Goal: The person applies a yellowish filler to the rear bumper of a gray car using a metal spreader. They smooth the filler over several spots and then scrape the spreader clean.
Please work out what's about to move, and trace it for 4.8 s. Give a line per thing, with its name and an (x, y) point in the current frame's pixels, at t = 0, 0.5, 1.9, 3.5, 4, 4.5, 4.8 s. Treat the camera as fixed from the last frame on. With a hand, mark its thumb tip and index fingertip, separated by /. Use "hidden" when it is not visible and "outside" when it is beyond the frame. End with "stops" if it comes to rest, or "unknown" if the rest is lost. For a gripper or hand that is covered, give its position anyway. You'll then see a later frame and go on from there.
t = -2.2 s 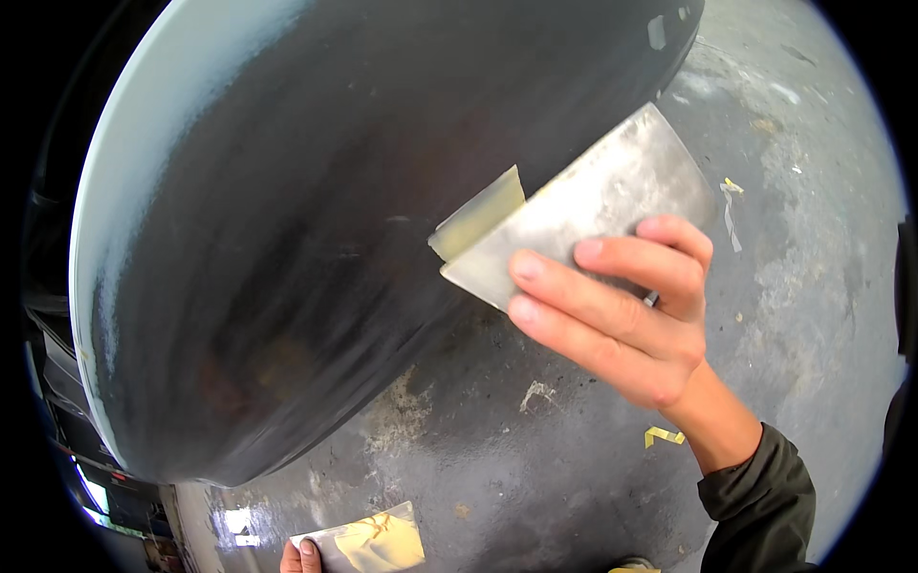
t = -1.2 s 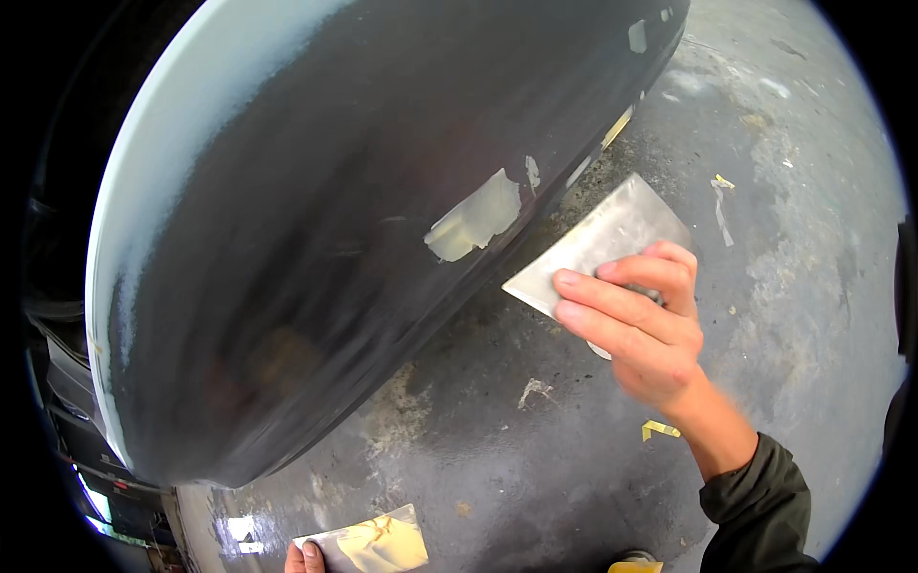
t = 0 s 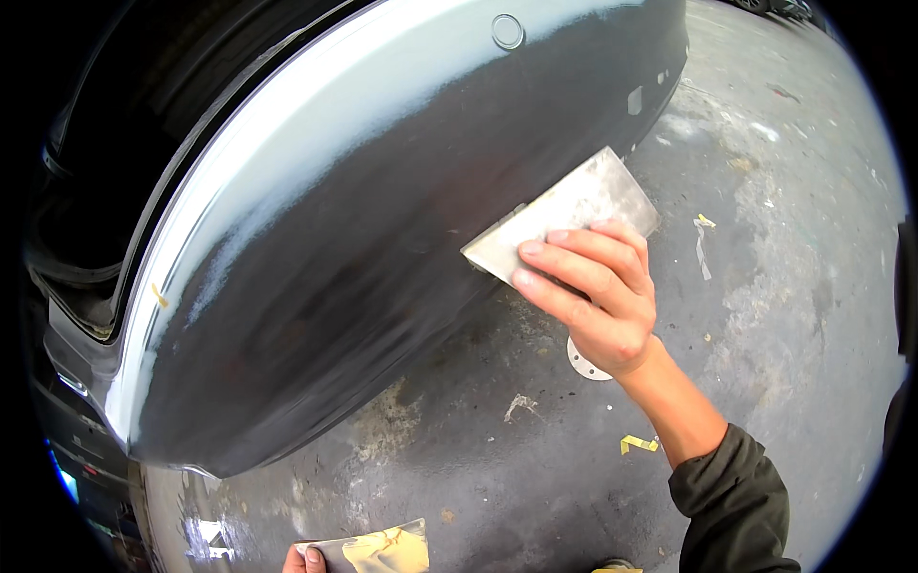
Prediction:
metal filler spreader: (564, 222) (601, 274) (418, 507) (353, 452) (328, 432) (299, 408) (361, 413)
metal plate with yellow filler: (364, 552) (364, 551) (273, 541) (324, 551) (305, 562) stops
left hand: (311, 550)/(325, 549) (307, 552)/(323, 553) (244, 549)/(253, 545) (288, 551)/(300, 549) (272, 544)/(285, 541) (261, 551)/(273, 556) (262, 558)/(277, 564)
right hand: (546, 292)/(531, 277) (572, 336)/(564, 320) (436, 502)/(429, 483) (373, 492)/(359, 469) unknown

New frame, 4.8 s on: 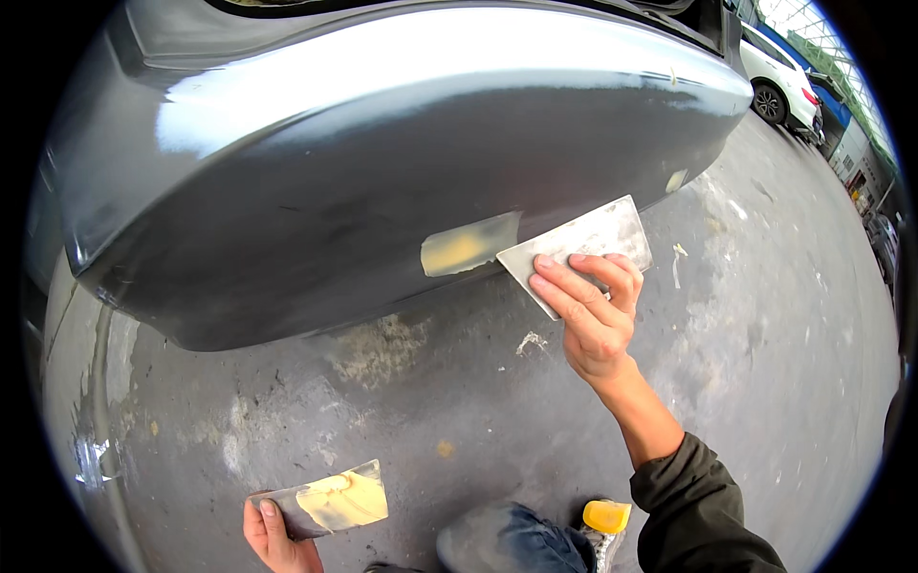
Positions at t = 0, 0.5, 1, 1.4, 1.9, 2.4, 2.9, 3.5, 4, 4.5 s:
metal filler spreader: (578, 255) (485, 369) (538, 337) (480, 435) (423, 471) (421, 502) (287, 395) (264, 402) (273, 376) (405, 444)
metal plate with yellow filler: (323, 500) (314, 489) (327, 502) (327, 486) (367, 495) (381, 510) (287, 516) (274, 531) (298, 525) (301, 533)
left hand: (262, 502)/(282, 510) (249, 487)/(268, 489) (263, 505)/(280, 506) (268, 500)/(287, 498) (327, 510)/(343, 504) (324, 499)/(333, 499) (223, 520)/(241, 525) (212, 527)/(229, 531) (237, 525)/(255, 530) (244, 531)/(259, 533)
right hand: (557, 295)/(544, 276) (520, 405)/(481, 393) (524, 385)/(509, 365) (492, 430)/(491, 417) (434, 461)/(446, 465) (455, 501)/(441, 493) (319, 398)/(343, 401) (302, 408)/(328, 412) (319, 383)/(338, 386) (416, 438)/(431, 435)

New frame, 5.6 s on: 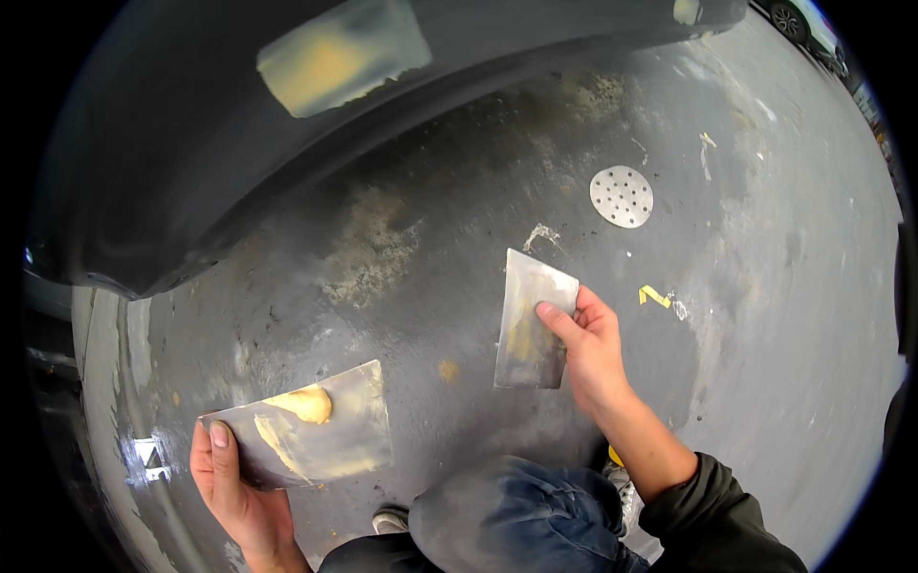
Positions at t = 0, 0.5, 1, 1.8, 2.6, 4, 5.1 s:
metal filler spreader: (535, 321) (475, 300) (490, 217) (502, 224) (372, 48) (529, 299) (630, 36)
metal plate with yellow filler: (301, 430) (274, 450) (272, 455) (262, 455) (313, 450) (303, 384) (276, 374)
left hand: (207, 421)/(234, 428) (193, 441)/(207, 432) (191, 442)/(204, 424) (188, 445)/(207, 425) (230, 434)/(247, 438) (197, 387)/(227, 384) (187, 387)/(213, 383)
right hand: (544, 305)/(538, 288) (488, 305)/(492, 303) (505, 232)/(519, 234) (527, 245)/(530, 237) (417, 85)/(460, 80) (523, 395)/(476, 407) (613, 100)/(613, 56)

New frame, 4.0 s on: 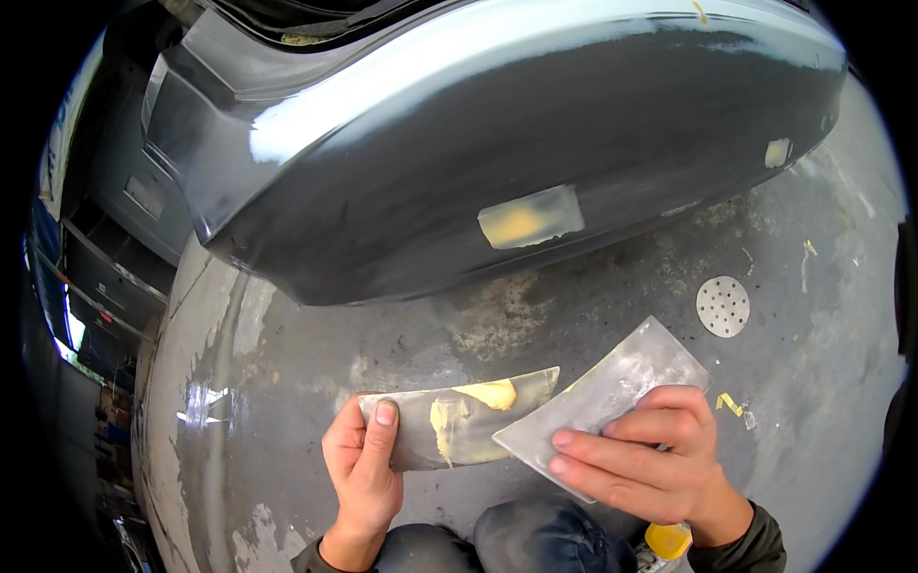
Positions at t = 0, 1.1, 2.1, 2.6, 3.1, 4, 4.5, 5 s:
metal filler spreader: (610, 405) (716, 231) (679, 178) (681, 165) (677, 170) (688, 220) (563, 421) (595, 409)
metal plate with yellow filler: (456, 421) (429, 408) (437, 412) (439, 413) (438, 414) (434, 417) (473, 438) (434, 408)
left hand: (378, 406)/(397, 408) (356, 399)/(377, 402) (365, 399)/(385, 402) (366, 398)/(385, 403) (364, 399)/(384, 405) (369, 404)/(385, 406) (430, 414)/(438, 431) (376, 396)/(389, 409)
right hand: (591, 457)/(565, 457) (695, 279)/(697, 257) (631, 226)/(623, 203) (637, 219)/(629, 194) (628, 219)/(620, 192) (646, 278)/(642, 252) (590, 439)/(573, 411) (608, 414)/(596, 401)

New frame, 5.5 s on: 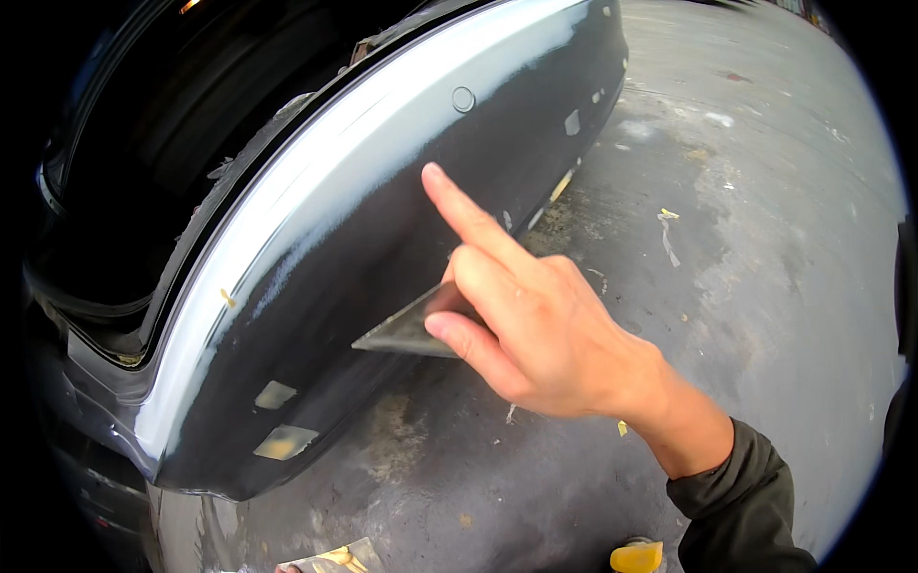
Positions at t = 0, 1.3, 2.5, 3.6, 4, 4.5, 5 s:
metal filler spreader: (416, 328) (564, 468) (528, 187) (497, 500) (403, 541) (362, 557) (362, 510)
metal plate with yellow filler: (333, 560) (381, 541) hidden (382, 554) (336, 540) (310, 544) (327, 550)
left hand: (293, 570)/(301, 571) (330, 564)/(338, 565) (312, 568)/(319, 565) (333, 565)/(347, 562) (293, 552)/(309, 545) (280, 555)/(294, 545) (286, 542)/(305, 540)
right hand: (459, 326)/(485, 317) (567, 466)/(571, 453) (547, 174)/(576, 161) (498, 471)/(507, 466) (434, 562)/(392, 561) outside (389, 559)/(357, 561)

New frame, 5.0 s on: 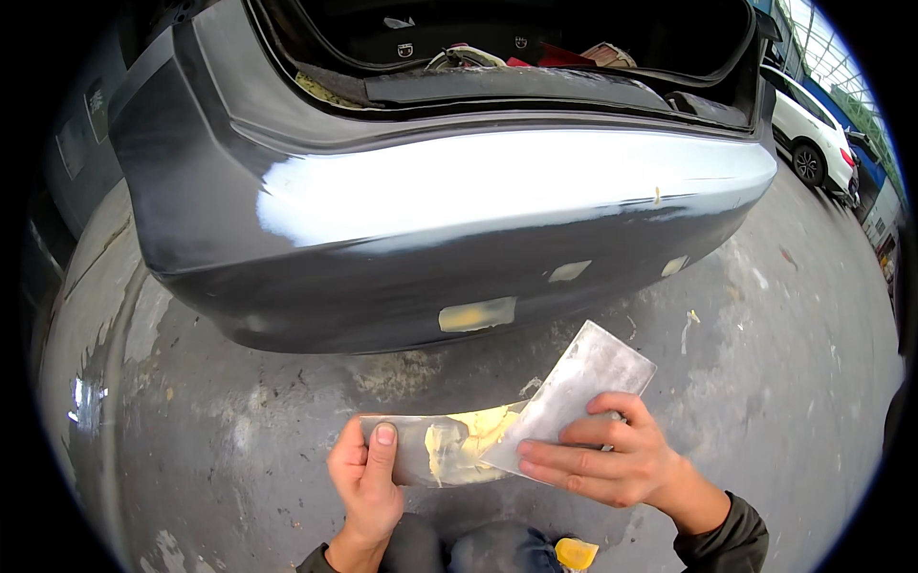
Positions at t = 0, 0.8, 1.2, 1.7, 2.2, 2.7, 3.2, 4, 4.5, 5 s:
metal filler spreader: (577, 401) (696, 223) (696, 216) (689, 229) (693, 230) (679, 254) (662, 242) (686, 238) (688, 252) (673, 253)
metal plate with yellow filler: (445, 447) (410, 462) (410, 455) (404, 457) (399, 456) (394, 457) (385, 458) (389, 458) (389, 459) (380, 461)
left hand: (384, 426)/(398, 429) (353, 468)/(368, 470) (350, 463)/(364, 463) (345, 461)/(359, 463) (342, 461)/(354, 461) (336, 464)/(348, 460) (324, 466)/(338, 461) (331, 464)/(342, 464) (330, 466)/(342, 464) (321, 467)/(334, 462)
right hand: (563, 458)/(538, 457) (679, 260)/(672, 236) (676, 253)/(671, 229) (667, 265)/(661, 244) (671, 266)/(666, 240) (654, 289)/(649, 268) (633, 278)/(629, 255) (663, 274)/(660, 250) (662, 290)/(659, 265) (645, 291)/(641, 268)

